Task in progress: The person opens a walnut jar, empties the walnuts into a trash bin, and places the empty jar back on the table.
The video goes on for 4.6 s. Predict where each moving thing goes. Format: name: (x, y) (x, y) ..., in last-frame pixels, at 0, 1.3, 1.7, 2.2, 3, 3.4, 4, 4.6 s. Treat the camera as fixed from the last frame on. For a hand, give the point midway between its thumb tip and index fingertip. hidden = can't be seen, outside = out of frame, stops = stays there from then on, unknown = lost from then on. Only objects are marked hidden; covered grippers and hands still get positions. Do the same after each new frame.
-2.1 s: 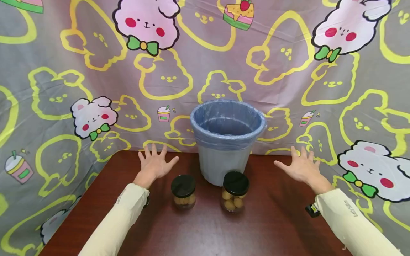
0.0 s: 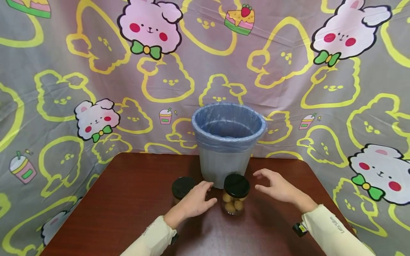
tall clear jar of walnuts: (234, 199) (233, 199) (234, 199) (233, 198) (237, 195) (237, 193) (235, 190) (233, 187)
black jar lid: (236, 185) (237, 185) (237, 185) (238, 184) (246, 179) (247, 177) (246, 175) (246, 173)
left hand: (215, 192) (228, 204) (229, 205) (229, 204) (230, 200) (231, 198) (229, 194) (229, 192)
right hand: (254, 182) (239, 188) (237, 187) (238, 187) (247, 181) (248, 179) (248, 176) (247, 174)

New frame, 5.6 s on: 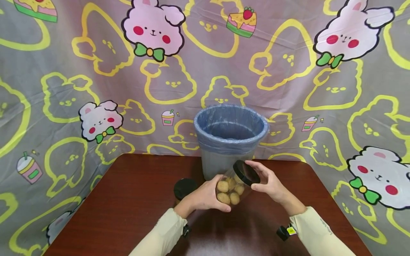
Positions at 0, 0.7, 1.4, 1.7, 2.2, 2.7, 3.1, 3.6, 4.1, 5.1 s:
right hand: (248, 174) (246, 174) (244, 171) (244, 171) (243, 172) (242, 176) (240, 174) (239, 171) (240, 173) (242, 171)

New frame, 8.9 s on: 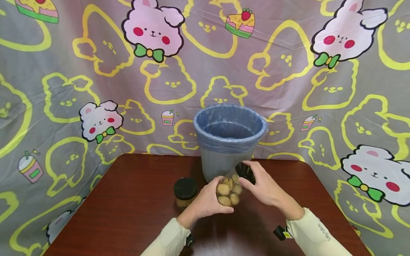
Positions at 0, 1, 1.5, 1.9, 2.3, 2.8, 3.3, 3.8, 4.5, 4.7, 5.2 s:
tall clear jar of walnuts: (231, 188) (231, 189) (231, 189) (232, 190) (232, 190) (231, 188) (231, 184) (230, 181) (225, 175) (220, 172) (211, 167)
black jar lid: (245, 173) (247, 175) (246, 173) (247, 174) (248, 173) (249, 173) (254, 170) (259, 171) (265, 172) (266, 173) (270, 175)
left hand: (230, 194) (230, 195) (231, 194) (231, 195) (230, 196) (229, 195) (228, 192) (227, 189) (220, 182) (216, 180) (207, 175)
right hand: (242, 170) (241, 173) (241, 171) (241, 172) (241, 172) (243, 170) (249, 169) (254, 169) (260, 170) (261, 171) (266, 173)

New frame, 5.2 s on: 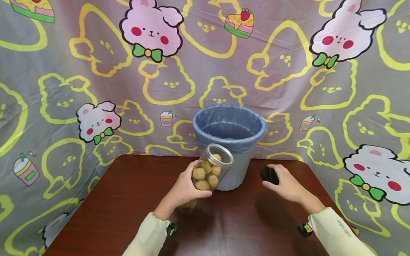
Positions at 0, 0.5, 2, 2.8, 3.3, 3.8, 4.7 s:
tall clear jar of walnuts: (211, 169) (206, 166) (202, 165) (201, 164) (201, 163) (200, 161) (193, 151)
black jar lid: (270, 176) (273, 181) (280, 190) (279, 191) (280, 192) stops
left hand: (206, 177) (202, 174) (199, 173) (198, 173) (198, 172) (196, 171) (189, 160)
right hand: (266, 174) (270, 180) (277, 190) (276, 192) (276, 191) (277, 188) (271, 159)

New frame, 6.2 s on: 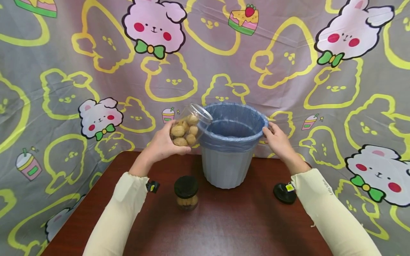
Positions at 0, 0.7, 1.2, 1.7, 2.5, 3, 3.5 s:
tall clear jar of walnuts: (190, 127) (192, 121) (195, 117) (200, 113) (206, 109) (209, 109) (210, 109)
left hand: (185, 135) (186, 128) (188, 123) (191, 121) (195, 117) (197, 114) (197, 113)

